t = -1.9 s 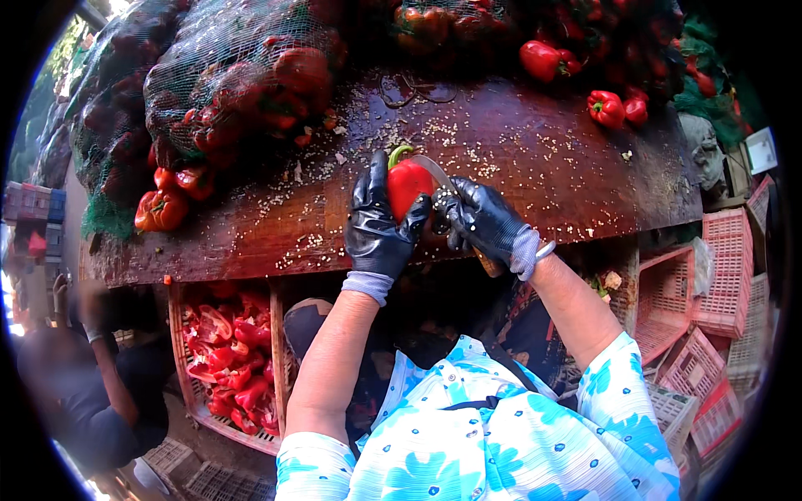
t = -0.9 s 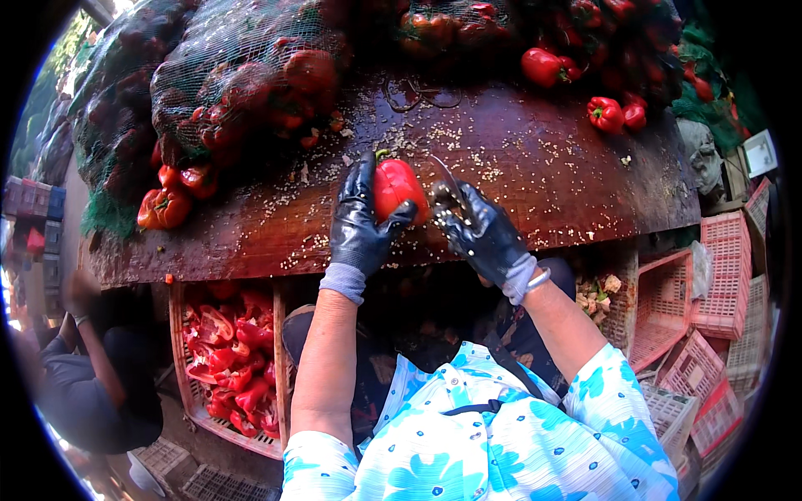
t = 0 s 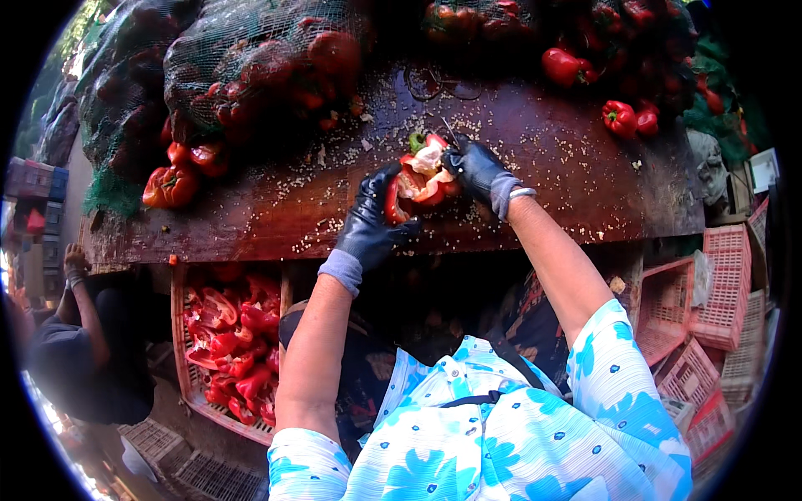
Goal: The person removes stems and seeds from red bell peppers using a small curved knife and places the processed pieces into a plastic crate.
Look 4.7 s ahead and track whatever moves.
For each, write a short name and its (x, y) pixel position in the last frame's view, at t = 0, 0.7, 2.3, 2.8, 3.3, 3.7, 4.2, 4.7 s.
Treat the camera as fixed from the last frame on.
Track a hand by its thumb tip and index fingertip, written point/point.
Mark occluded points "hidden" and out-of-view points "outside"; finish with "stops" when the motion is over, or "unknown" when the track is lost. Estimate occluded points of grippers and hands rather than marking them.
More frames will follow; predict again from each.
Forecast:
small curved knife with wooden handle: (454, 145) hidden (604, 202) (627, 256) (624, 327) (562, 202) (517, 202) (526, 200)
red bell pepper with curved green stem: (420, 182) (412, 189) (263, 200) (254, 331) stops
orange-red bell pepper: hidden hidden outside outside outside outside outside (411, 46)
pale pepper core with stem: (426, 154) hidden (590, 189) (615, 239) hidden hidden hidden hidden
left hand: (415, 217)/(390, 161) (387, 178)/(376, 166) (250, 228)/(252, 207) (230, 354)/(209, 351) (268, 349)/(263, 343) (264, 178)/(240, 155) outside (406, 65)/(430, 27)
right hand: (437, 156)/(440, 141) (454, 183)/(433, 155) (590, 185)/(591, 165) (617, 245)/(605, 234) (615, 325)/(624, 303) (555, 195)/(556, 168) (510, 207)/(506, 191) (516, 203)/(515, 184)

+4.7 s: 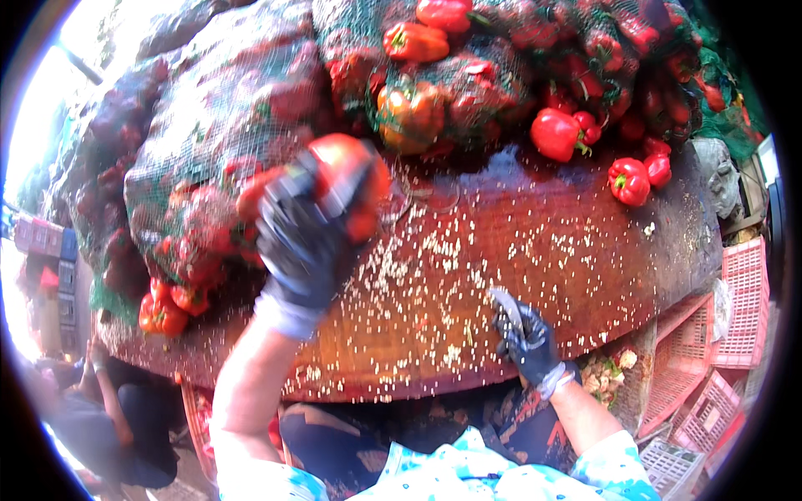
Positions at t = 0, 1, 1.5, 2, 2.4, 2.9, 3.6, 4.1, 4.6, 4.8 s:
small curved knife with wooden handle: (514, 319) (441, 312) (448, 301) (451, 284) (439, 287) (455, 264) (417, 298) (419, 284) (402, 271) (399, 268)
orange-red bell pepper: (345, 182) (404, 309) (416, 303) (411, 291) (409, 305) (385, 289) (392, 318) (391, 315) (393, 308) (393, 307)
pale pepper core with stem: hidden hidden hidden hidden hidden (370, 283) (399, 305) (392, 290) (392, 275) (386, 272)
left hand: (346, 205)/(360, 155) (402, 337)/(398, 319) (408, 319)/(404, 300) (404, 315)/(397, 288) (404, 336)/(399, 309) (351, 308)/(334, 286) (385, 334)/(377, 301) (395, 326)/(377, 297) (397, 321)/(385, 293) (397, 319)/(385, 294)
right hand: (502, 326)/(501, 300) (432, 326)/(435, 325) (450, 326)/(453, 317) (434, 309)/(440, 262) (424, 311)/(424, 271) (426, 263)/(429, 263) (405, 310)/(400, 276) (400, 298)/(396, 270) (387, 287)/(383, 255) (385, 281)/(381, 254)

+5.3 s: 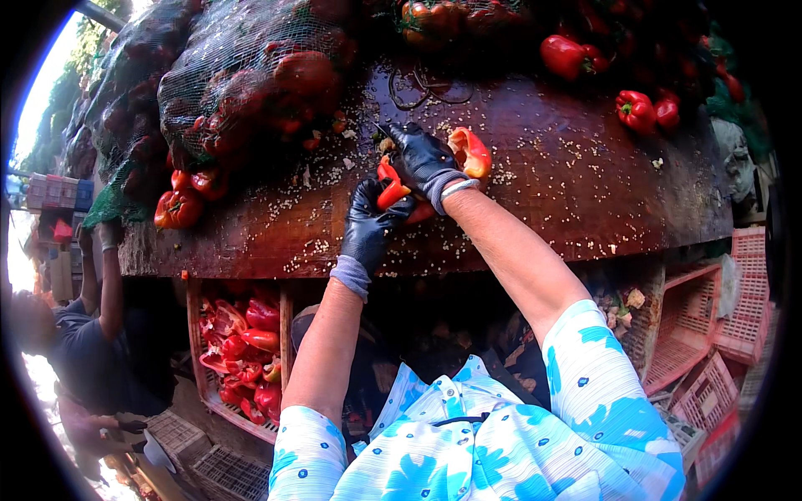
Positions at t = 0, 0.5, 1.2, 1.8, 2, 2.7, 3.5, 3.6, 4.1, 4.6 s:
small curved knife with wooden handle: (395, 140) (557, 161) (651, 267) (513, 305) (464, 362) (448, 348) (386, 255) (374, 243) (356, 233) (359, 227)
orange-red bell pepper: (407, 184) (430, 177) (219, 319) (245, 394) (248, 388) (237, 367) (294, 261) (296, 258) stops
pale pepper core with stem: (386, 145) (536, 135) hidden hidden hidden hidden hidden hidden hidden hidden
left hand: (407, 201)/(394, 183) (395, 185)/(387, 176) (227, 334)/(214, 322) (283, 375)/(269, 360) (278, 361)/(279, 351) (250, 365)/(243, 354) (332, 257)/(322, 242) (331, 256)/(322, 240) (329, 253)/(321, 235) (311, 254)/(302, 234)
right hand: (393, 159)/(387, 128) (556, 143)/(540, 127) (643, 250)/(632, 232) (493, 287)/(480, 265) (461, 363)/(436, 346) (401, 350)/(391, 322) (389, 289)/(375, 265) (382, 275)/(370, 253) (357, 252)/(352, 232) (378, 244)/(371, 232)

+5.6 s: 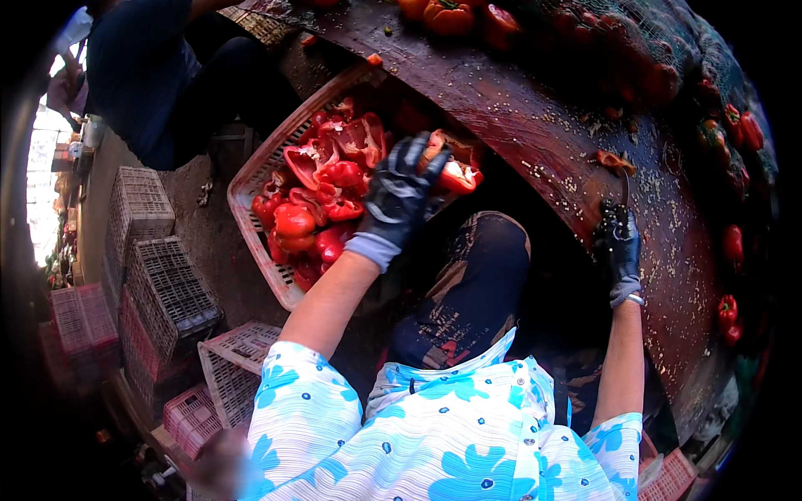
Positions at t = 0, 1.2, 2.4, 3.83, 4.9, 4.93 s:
small curved knife with wooden handle: (624, 203) (619, 206) (632, 218) (610, 202) (728, 333) (730, 330)
orange-red bell pepper: (451, 163) (429, 174) (396, 200) hidden hidden hidden
small orange pepper scrap: (613, 162) (613, 162) (609, 122) hidden hidden hidden
left hand: (443, 193)/(451, 160) (450, 149)/(420, 127) (602, 132)/(592, 118) (360, 252)/(352, 244) (698, 258)/(700, 253) (702, 265)/(703, 260)
right hand: (614, 212)/(606, 207) (605, 216)/(601, 207) (613, 228)/(612, 214) (595, 216)/(593, 207) (730, 323)/(730, 319) (731, 320)/(731, 316)

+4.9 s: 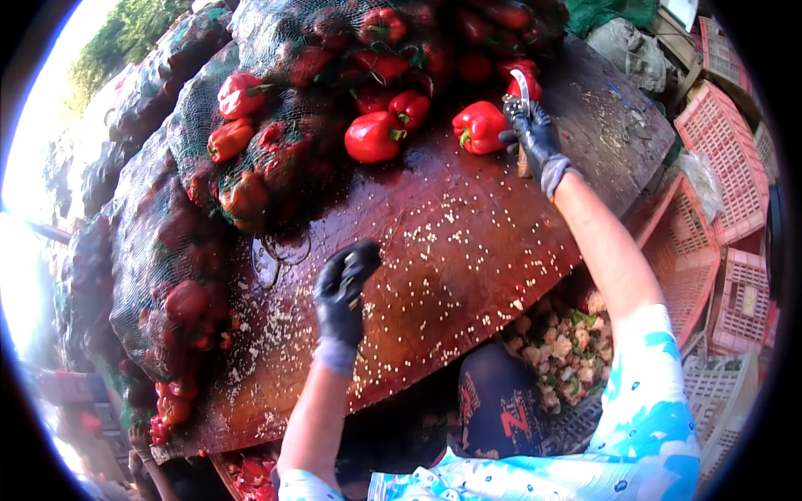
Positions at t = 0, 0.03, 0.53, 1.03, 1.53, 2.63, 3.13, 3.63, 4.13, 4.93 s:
small curved knife with wooden handle: (524, 110) (521, 105) (415, 196) (359, 320) (335, 326) (296, 312) (339, 301) (279, 315) (318, 296) (319, 271)
round red bell pepper: (480, 128) (480, 128) (389, 223) (306, 336) (303, 345) (294, 335) (301, 331) (298, 352) (324, 337) (333, 317)
pale pepper core with stem: hidden hidden hidden hidden hidden hidden (303, 313) (303, 335) (325, 318) (316, 279)
left hand: (354, 263)/(358, 246) (369, 249)/(373, 232) (378, 220)/(358, 210) (301, 327)/(283, 318) (307, 329)/(287, 319) (322, 341)/(283, 307) (312, 344)/(292, 326) (317, 347)/(294, 328) (328, 337)/(310, 311) (333, 313)/(313, 290)
right hand: (507, 110)/(505, 105) (504, 107)/(502, 101) (393, 212)/(393, 200) (358, 349)/(355, 340) (330, 347)/(342, 348) (322, 344)/(286, 304) (320, 314)/(322, 291) (301, 332)/(283, 312) (338, 316)/(311, 294) (321, 289)/(326, 270)

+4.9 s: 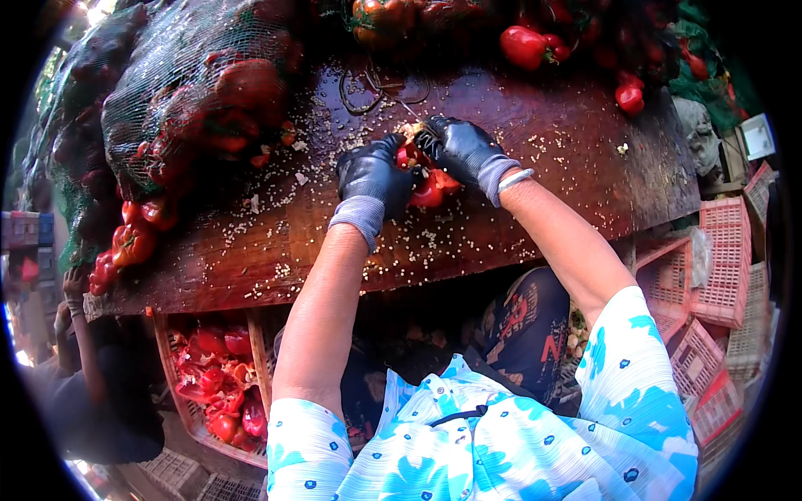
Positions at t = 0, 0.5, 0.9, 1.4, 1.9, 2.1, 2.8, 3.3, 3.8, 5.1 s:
small curved knife with wooden handle: (422, 125) (407, 132) (514, 143) (605, 221) (623, 297) (635, 270) (507, 253) (347, 245) (261, 217) (242, 214)
round red bell pepper: (424, 175) (425, 187) (438, 173) (206, 353) stops
green mesh sack of peppers: (200, 88) (200, 88) (200, 88) (200, 88) (200, 88) (200, 88) (182, 67) (193, 107) (191, 110) (194, 121)
pale pepper core with stem: (414, 132) (413, 145) (493, 131) (592, 217) hidden hidden hidden hidden hidden hidden
left hand: (420, 172)/(399, 142) (422, 174)/(407, 153) (376, 154)/(367, 142) (203, 378)/(189, 366) (208, 293)/(196, 281) (199, 202)/(199, 183) (171, 167)/(180, 157) (198, 188)/(197, 179) (185, 186)/(176, 168) (164, 188)/(167, 177)
right hand: (420, 142)/(423, 129) (421, 155)/(407, 131) (482, 145)/(482, 121) (592, 213)/(599, 193) (617, 288)/(619, 278) (618, 269)/(618, 256) (493, 243)/(478, 233) (330, 247)/(319, 239) (239, 210)/(238, 225) (212, 198)/(210, 215)

